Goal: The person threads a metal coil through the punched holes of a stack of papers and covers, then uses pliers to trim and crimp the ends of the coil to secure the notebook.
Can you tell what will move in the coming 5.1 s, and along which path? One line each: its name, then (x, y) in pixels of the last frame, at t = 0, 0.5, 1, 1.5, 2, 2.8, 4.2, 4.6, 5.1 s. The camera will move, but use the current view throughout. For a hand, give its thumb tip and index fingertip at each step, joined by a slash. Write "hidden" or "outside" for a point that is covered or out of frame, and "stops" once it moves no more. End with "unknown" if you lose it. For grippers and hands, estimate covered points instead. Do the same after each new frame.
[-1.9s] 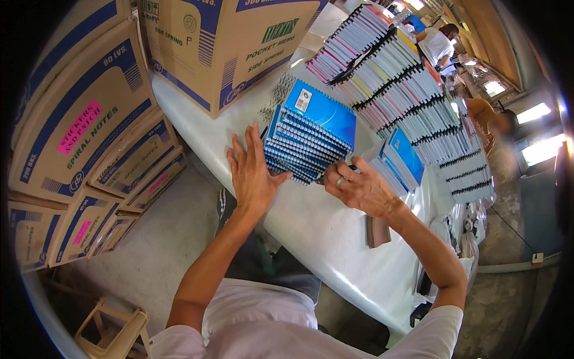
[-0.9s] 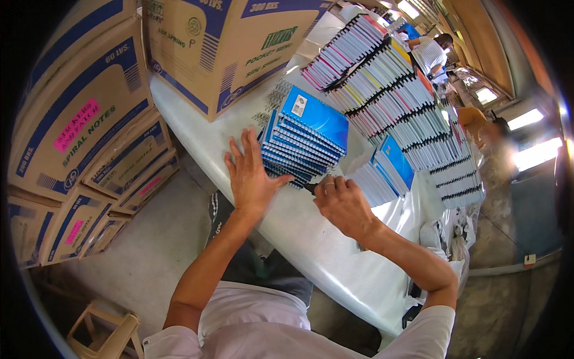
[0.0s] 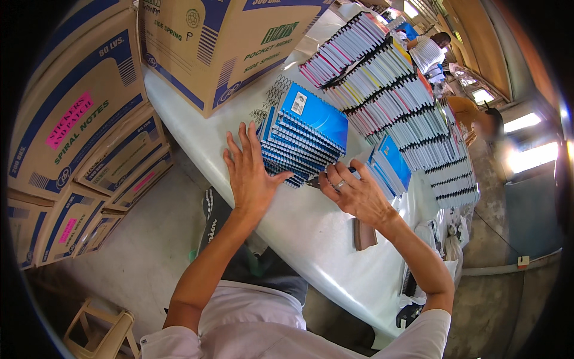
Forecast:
blue-handled pliers: (332, 178) (340, 177) (324, 184) (348, 171) (351, 166) (354, 163) (347, 169) (357, 162) (358, 164)
left hand: (290, 174)/(250, 124) (290, 171)/(249, 121) (289, 170)/(249, 122) (297, 169)/(260, 117) (301, 164)/(258, 111) (299, 165)/(261, 111) (303, 165)/(284, 104) (346, 129)/(346, 109) (335, 135)/(337, 123)
right hand: (338, 188)/(324, 177) (342, 187)/(333, 174) (334, 200)/(335, 187) (352, 180)/(338, 173) (359, 177)/(350, 164) (357, 175)/(346, 163) (355, 180)/(348, 167) (366, 173)/(353, 159) (368, 174)/(352, 163)

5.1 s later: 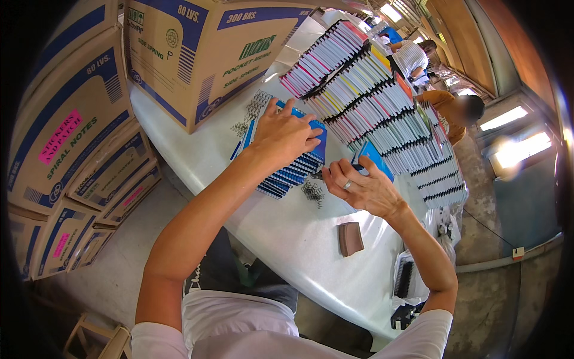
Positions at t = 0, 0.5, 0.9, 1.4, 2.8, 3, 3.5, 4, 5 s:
stack of blue spiral notebooks: (285, 153) (285, 153) (285, 153) (285, 153) (285, 153) (285, 153) (285, 153) (266, 158) (281, 148)
blue-handled pliers: (336, 171) (336, 167) (328, 178) (336, 169) (342, 166) (346, 227) (339, 242) stops
left hand: (313, 145)/(315, 132) (312, 143)/(313, 130) (311, 145)/(313, 131) (313, 145)/(316, 132) (311, 145)/(314, 133) (315, 142)/(326, 125) (227, 181)/(223, 178) (239, 119)/(236, 134) (294, 99)/(273, 103)
right hand: (347, 180)/(331, 171) (350, 177)/(332, 165) (348, 191)/(341, 178) (351, 180)/(337, 166) (350, 186)/(347, 164) (333, 237)/(342, 219) (328, 121)/(305, 124) (281, 174)/(265, 171) (266, 192)/(283, 168)

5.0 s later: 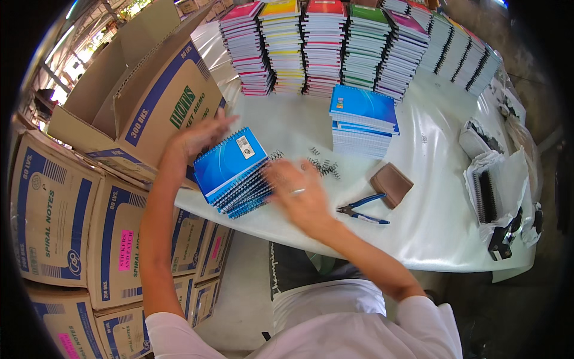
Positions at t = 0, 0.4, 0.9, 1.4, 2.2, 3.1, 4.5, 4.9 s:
stack of blue spiral notebooks: (235, 171) (259, 171) stops
blue-handled pliers: (361, 209) (358, 201) (307, 196) (282, 193) (284, 193) (283, 201) (285, 205) (287, 210)
left hand: (239, 114)/(240, 123) (270, 178)/(276, 147) (282, 165)/(295, 144) (271, 165)/(306, 147) (276, 166)/(310, 146) (272, 165)/(308, 153) (275, 179)/(295, 176) (276, 183)/(287, 180)
right hand: (272, 198)/(267, 173) (349, 221)/(350, 202) (302, 200)/(289, 199) (286, 175)/(253, 206) (287, 174)/(260, 206) (290, 187)/(256, 213) (292, 193)/(261, 220) (293, 196)/(262, 222)

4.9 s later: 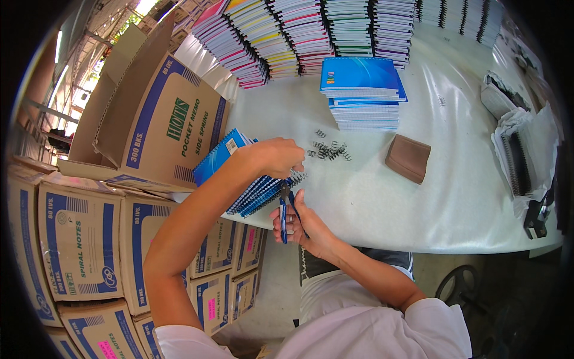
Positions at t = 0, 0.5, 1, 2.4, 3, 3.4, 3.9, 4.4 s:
blue-handled pliers: (288, 206) (289, 208) (291, 215) (296, 210) (298, 215) (296, 207) (402, 181) (407, 188)
bunch of black coil clippings: (329, 150) (329, 150) (329, 150) (329, 150) (329, 150) (329, 150) (329, 150) (307, 184)
left hand: (284, 175)/(297, 169) (285, 171)/(287, 171) (289, 175)/(299, 169) (285, 175)/(297, 169) (287, 176)/(298, 170) (287, 175)/(300, 168) (312, 195)/(323, 170) (305, 214)/(290, 188)
right hand: (300, 187)/(274, 218) (303, 189)/(276, 218) (302, 196)/(278, 226) (308, 188)/(283, 217) (309, 194)/(287, 222) (305, 189)/(286, 218) (374, 210)/(392, 173) (311, 200)/(300, 168)

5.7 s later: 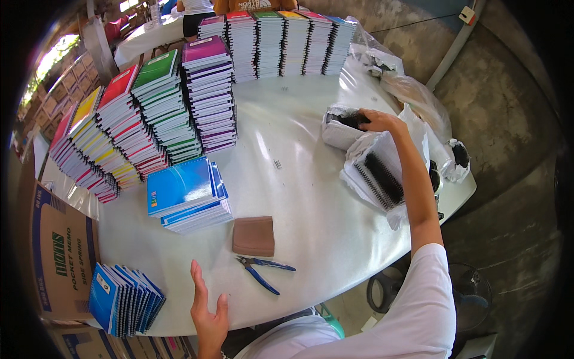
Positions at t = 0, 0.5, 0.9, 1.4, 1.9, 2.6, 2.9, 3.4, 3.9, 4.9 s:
stack of blue spiral notebooks: (124, 299) (124, 299) (127, 285) (125, 273) (121, 270) (115, 275) (114, 272) (103, 301) stops
blue-handled pliers: (261, 269) (261, 269) (258, 277) (197, 295) (194, 298) (140, 233) (147, 229) (151, 285) (162, 287) (156, 280)
left hand: (219, 298)/(195, 268) (165, 345)/(131, 351) (162, 314)/(132, 311) (157, 298)/(112, 305) (154, 292)/(111, 303) (156, 287)/(114, 303) (158, 287)/(113, 299) stops
right hand: (354, 127)/(354, 114) (343, 129)/(337, 125) (264, 279)/(255, 257) (219, 295)/(194, 288) (212, 296)/(191, 290) (138, 234)/(143, 238) (146, 234)/(151, 229) (166, 277)/(148, 281) (174, 275)/(166, 270) (170, 272)/(153, 270)

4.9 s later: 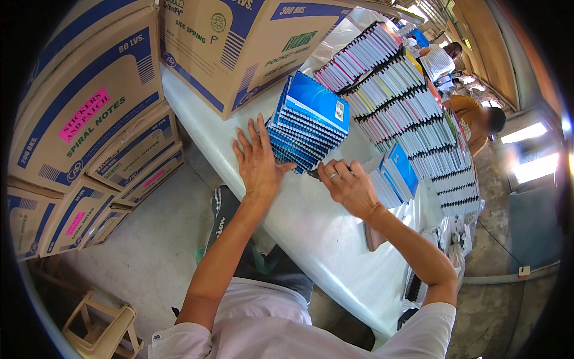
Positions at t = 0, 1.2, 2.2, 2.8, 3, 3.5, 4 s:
blue-handled pliers: (326, 173) (329, 165) (328, 165) (338, 153) (338, 153) (338, 154) (323, 162)
right hand: (331, 183)/(326, 165) (340, 171)/(325, 160) (343, 174)/(333, 163) (345, 164)/(329, 156) (345, 163)/(331, 155) (344, 162)/(337, 159) (344, 172)/(339, 163)

